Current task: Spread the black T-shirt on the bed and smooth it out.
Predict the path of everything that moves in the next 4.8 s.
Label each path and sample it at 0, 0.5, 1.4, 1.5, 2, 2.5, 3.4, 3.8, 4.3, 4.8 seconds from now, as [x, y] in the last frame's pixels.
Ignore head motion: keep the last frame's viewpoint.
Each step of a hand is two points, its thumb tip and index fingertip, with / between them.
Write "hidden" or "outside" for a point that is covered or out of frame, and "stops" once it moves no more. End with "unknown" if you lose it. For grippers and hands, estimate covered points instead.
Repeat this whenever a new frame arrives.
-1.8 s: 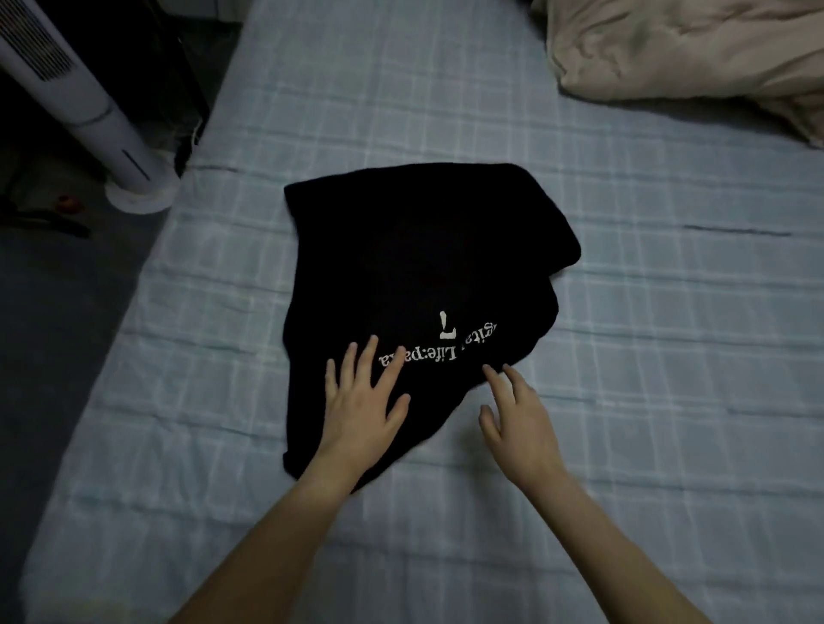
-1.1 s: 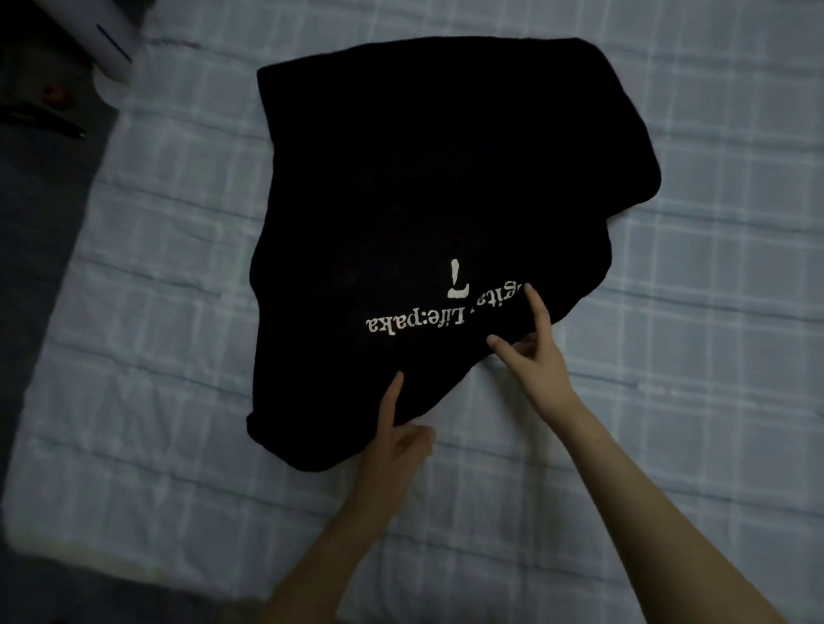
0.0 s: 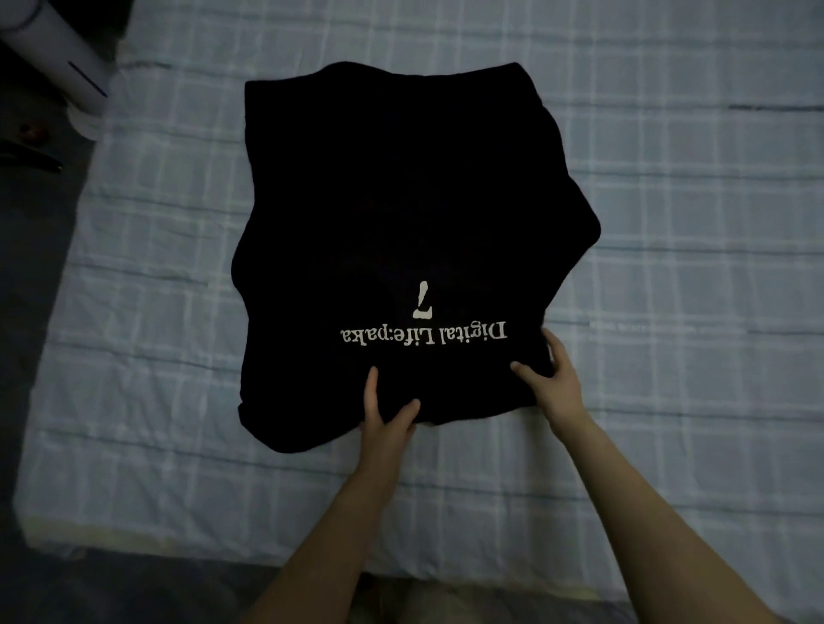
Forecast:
black T-shirt with white lettering: [406, 244] [412, 269] [436, 277] [436, 277] [436, 277] [426, 264] [408, 294] [421, 286] [421, 296] [293, 443]
left hand: [421, 398]/[381, 362] [435, 439]/[413, 391] [373, 322]/[368, 280] [369, 315]/[364, 275] [311, 283]/[288, 247] [286, 313]/[255, 272] [367, 479]/[341, 420] [353, 421]/[307, 405] [326, 410]/[288, 381] outside
right hand: [512, 362]/[533, 328] [554, 384]/[578, 354] [449, 325]/[451, 282] [415, 314]/[415, 271] [411, 308]/[413, 272] [407, 321]/[408, 279] [485, 459]/[515, 420] [522, 408]/[574, 390] [529, 411]/[566, 378] [651, 431]/outside

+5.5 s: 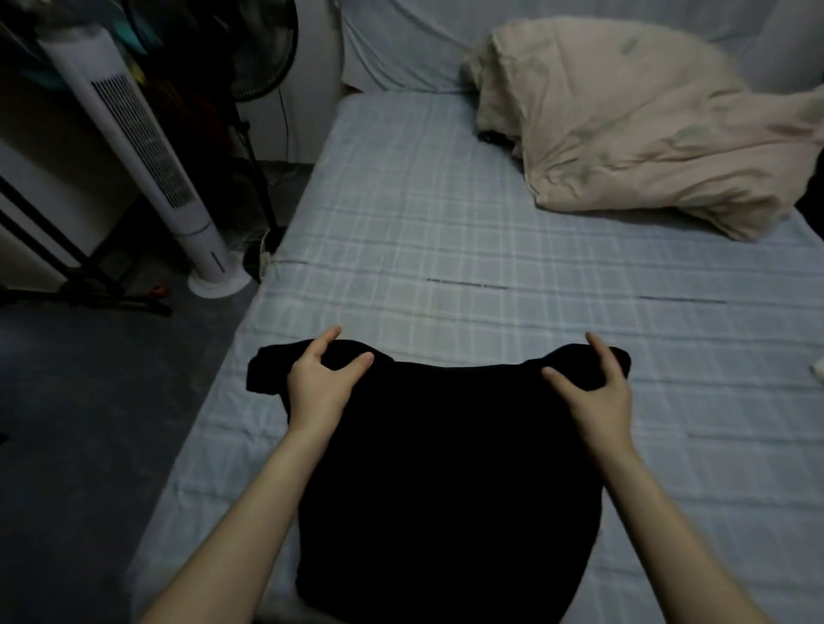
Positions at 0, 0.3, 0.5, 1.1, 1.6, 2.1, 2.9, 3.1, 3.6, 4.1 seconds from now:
black T-shirt with white lettering: [448, 476] [447, 417] [448, 411] [442, 432] [442, 432] [440, 439] [445, 364] stops
left hand: [374, 351]/[345, 324] [389, 321]/[365, 309] [399, 328]/[381, 312] [430, 413]/[424, 391] [426, 601]/[428, 561] [447, 557]/[443, 531] [486, 424]/[482, 403] [483, 433]/[480, 408] [404, 459]/[400, 433] [399, 572]/[372, 535]
right hand: [545, 367]/[584, 331] [509, 333]/[533, 312] [494, 337]/[516, 314] [465, 427]/[464, 404] [482, 578]/[492, 544] [487, 565]/[494, 551] [496, 426]/[499, 404] [491, 435]/[494, 412] [495, 465]/[495, 439] [499, 576]/[514, 540]

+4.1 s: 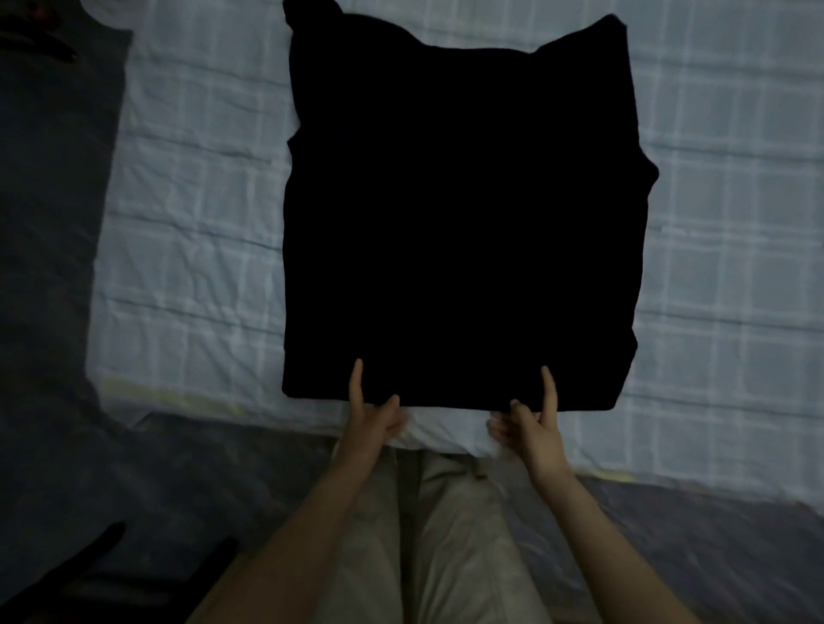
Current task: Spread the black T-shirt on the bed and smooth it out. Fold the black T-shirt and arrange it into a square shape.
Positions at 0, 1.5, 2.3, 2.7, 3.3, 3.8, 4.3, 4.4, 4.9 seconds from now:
black T-shirt with white lettering: [463, 225] [463, 225] [463, 225] [463, 225] [463, 225] [463, 225] [452, 115] [445, 129] [440, 158]
left hand: [396, 400]/[362, 359] [430, 89]/[424, 52] [454, 108]/[448, 83] [441, 126]/[437, 103] [443, 119]/[441, 96] [342, 196]/[302, 161] [338, 171]/[298, 145] [322, 185]/[283, 155] [309, 202]/[257, 172]
right hand: [519, 406]/[543, 369] [541, 84]/[540, 45] [470, 101]/[471, 75] [458, 127]/[462, 93] [460, 127]/[462, 94] [465, 125]/[465, 94] [460, 122]/[460, 95] [454, 136]/[451, 108] [521, 165]/[526, 127]

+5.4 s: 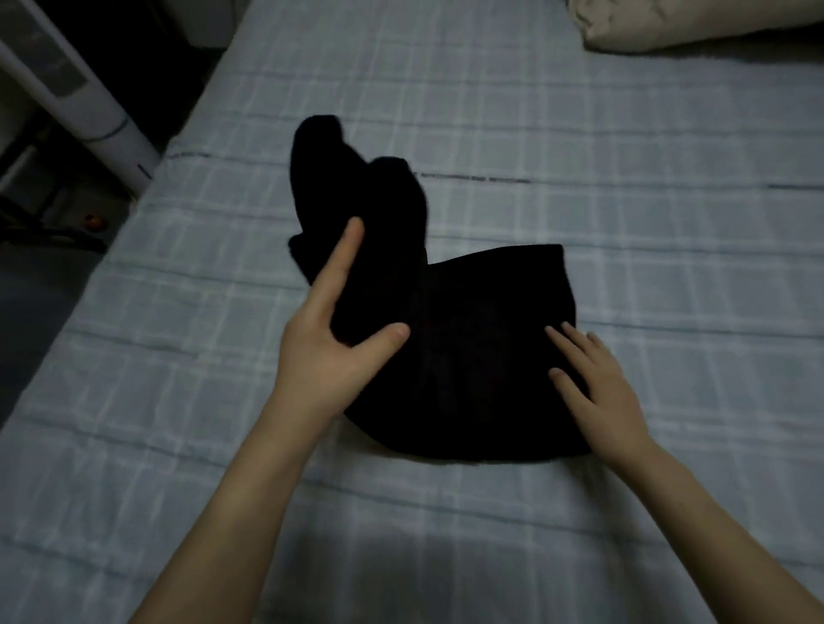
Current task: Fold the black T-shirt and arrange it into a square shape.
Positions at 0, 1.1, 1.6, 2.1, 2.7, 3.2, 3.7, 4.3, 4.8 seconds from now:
black T-shirt with white lettering: [431, 328] [525, 327] [545, 335] [529, 346] [529, 346] [529, 346] [518, 350] [584, 561] hidden
left hand: [408, 323]/[358, 219] [564, 437]/[624, 363] [611, 438]/[652, 357] [557, 382]/[547, 329] [508, 365]/[493, 322] [507, 370]/[491, 322] [500, 353]/[483, 299] [517, 525]/[448, 395] unknown
right hand: [553, 365]/[551, 326] [638, 393]/[641, 354] [636, 399]/[643, 355] [682, 354]/[669, 331] [547, 368]/[555, 326] [527, 303]/[525, 269] [565, 372]/[581, 329] [673, 599]/[679, 485] unknown

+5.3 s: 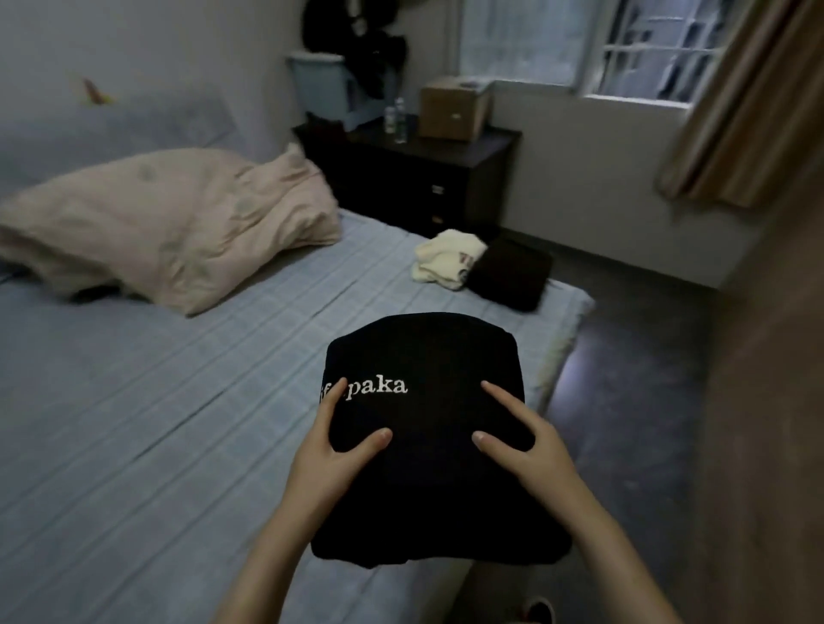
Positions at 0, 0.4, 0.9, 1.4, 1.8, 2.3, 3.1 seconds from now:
black T-shirt with white lettering: [431, 437] [614, 382] [704, 310] [677, 215] [674, 192] [616, 196] [520, 241]
left hand: [387, 428]/[346, 371] [576, 361]/[534, 313] [674, 293]/[634, 263] [653, 207]/[627, 188] [656, 187]/[624, 180] [606, 199]/[573, 199] [519, 245]/[492, 250]
right hand: [474, 435]/[484, 381] [653, 386]/[664, 343] [737, 313]/[741, 284] [701, 220]/[708, 201] [691, 192]/[686, 177] [622, 189]/[606, 179] [528, 237]/[513, 231]

